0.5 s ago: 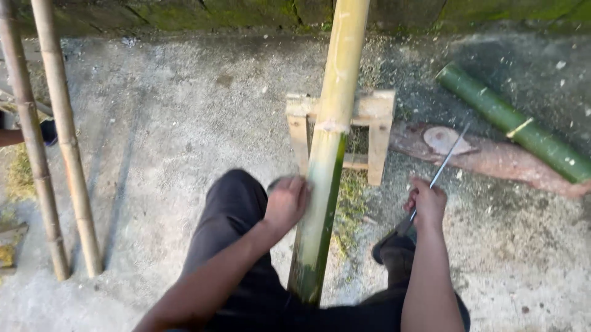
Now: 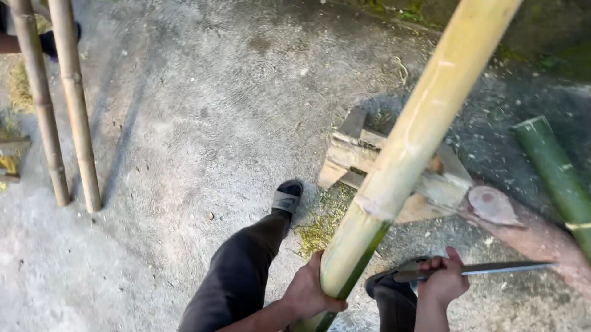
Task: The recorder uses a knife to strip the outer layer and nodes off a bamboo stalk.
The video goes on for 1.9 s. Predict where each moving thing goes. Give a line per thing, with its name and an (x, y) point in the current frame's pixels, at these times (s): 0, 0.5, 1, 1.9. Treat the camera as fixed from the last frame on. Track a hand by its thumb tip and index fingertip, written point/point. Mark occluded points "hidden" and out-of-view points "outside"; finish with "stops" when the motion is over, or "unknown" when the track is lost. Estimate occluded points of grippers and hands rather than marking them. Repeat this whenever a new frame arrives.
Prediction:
long partly peeled bamboo stalk: (386, 189) (371, 196) (374, 213) (393, 214)
long knife with dark handle: (473, 270) (509, 261) (468, 273) (489, 257)
left hand: (344, 301)/(323, 245) (325, 312)/(323, 252) (348, 307)/(318, 247) (345, 321)/(350, 268)
right hand: (448, 261)/(447, 248) (469, 246)/(501, 231) (466, 276)/(452, 266) (481, 262)/(469, 263)

